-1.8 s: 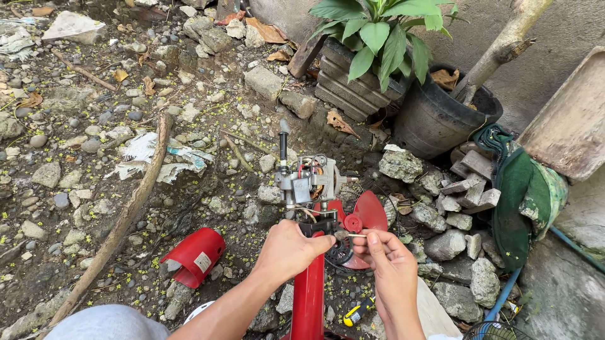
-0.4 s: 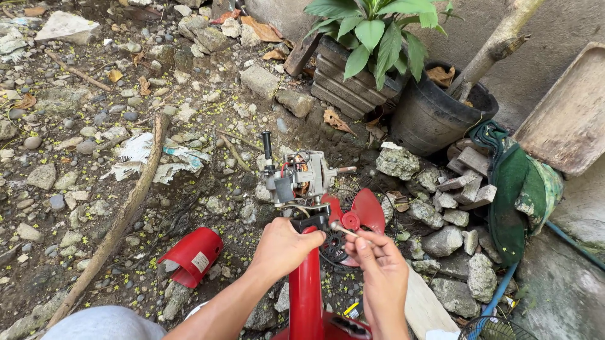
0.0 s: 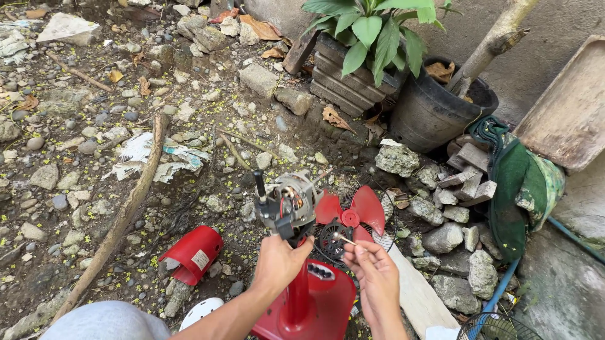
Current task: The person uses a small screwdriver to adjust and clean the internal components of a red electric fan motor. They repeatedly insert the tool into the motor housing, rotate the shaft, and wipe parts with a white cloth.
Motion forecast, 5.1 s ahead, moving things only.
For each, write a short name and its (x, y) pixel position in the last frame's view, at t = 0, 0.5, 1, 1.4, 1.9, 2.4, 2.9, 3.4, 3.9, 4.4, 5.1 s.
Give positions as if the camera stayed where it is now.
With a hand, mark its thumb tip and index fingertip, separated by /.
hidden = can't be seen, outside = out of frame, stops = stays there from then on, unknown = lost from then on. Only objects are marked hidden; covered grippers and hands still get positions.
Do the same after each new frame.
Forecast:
red fan stand with exposed motor: (295, 247) (302, 259) (307, 260) (304, 271) (303, 273) (304, 299) stops
small stick with white cotton tip: (344, 239) (348, 253) (350, 255) (356, 251) (356, 242) (354, 231) (349, 231) (351, 228) (355, 241) (360, 249) (347, 229)
left hand: (312, 239)/(306, 238) (317, 255)/(307, 256) (324, 262)/(313, 254) (316, 278)/(307, 259) (292, 302)/(275, 260) (328, 225)/(328, 216) (342, 234)/(336, 231) (343, 229)/(343, 225) (348, 253)/(343, 240) (351, 257)/(345, 247) (345, 237)/(343, 230)
right hand: (361, 248)/(356, 244) (366, 262)/(360, 259) (368, 265)/(363, 261) (373, 259)/(368, 255) (376, 251)/(370, 246) (377, 243)/(370, 236) (360, 248)/(359, 238) (362, 247)/(358, 241) (363, 252)/(364, 245) (366, 257)/(369, 257) (399, 247)/(398, 243)

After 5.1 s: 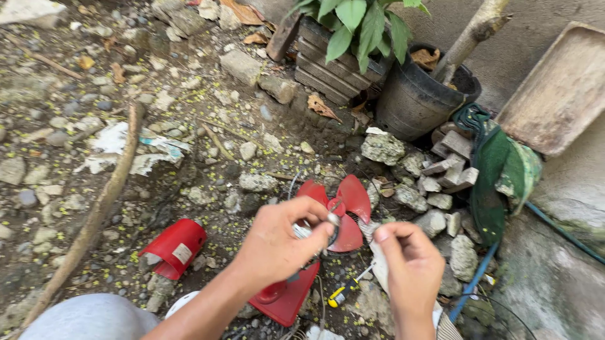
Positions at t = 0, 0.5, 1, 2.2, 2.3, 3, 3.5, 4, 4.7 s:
small stick with white cotton tip: (332, 223) (336, 239) (342, 230) (337, 229) (337, 229) (340, 225) (350, 238) (350, 238) (344, 234)
left hand: (329, 230)/(328, 223) (335, 239)/(334, 234) (340, 236)/(342, 230) (329, 230)/(329, 231) (328, 230)/(328, 231) (338, 232)/(338, 225) (346, 250)/(339, 240) (344, 248)/(341, 242) (343, 236)/(346, 235)
right hand: (384, 238)/(383, 234) (405, 249)/(407, 246) (347, 251)/(348, 236) (333, 251)/(340, 247) (333, 252)/(339, 249) (336, 251)/(336, 247) (356, 246)/(353, 241) (366, 247)/(362, 239) (417, 242)/(412, 256)

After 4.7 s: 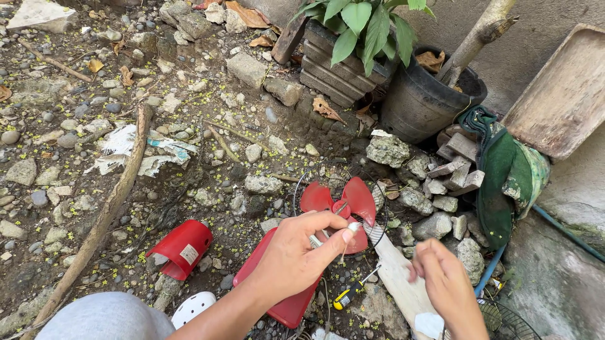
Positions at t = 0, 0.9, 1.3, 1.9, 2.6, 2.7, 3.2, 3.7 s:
small stick with white cotton tip: (351, 234) (365, 231) (353, 232) (356, 231) (350, 230) (349, 230) (351, 234) (353, 233)
left hand: (350, 236)/(352, 235) (341, 231)/(338, 236) (349, 232)/(349, 228) (351, 242)/(352, 225) (352, 242)/(354, 235) (351, 238)/(352, 236) (347, 234)/(350, 232) (346, 235)/(346, 235)
right hand: (422, 243)/(417, 258) (363, 248)/(364, 243) (353, 251)/(355, 247) (360, 250)/(357, 246) (357, 250)/(356, 245) (357, 251)/(356, 246) (360, 250)/(355, 246) (365, 247)/(358, 247)

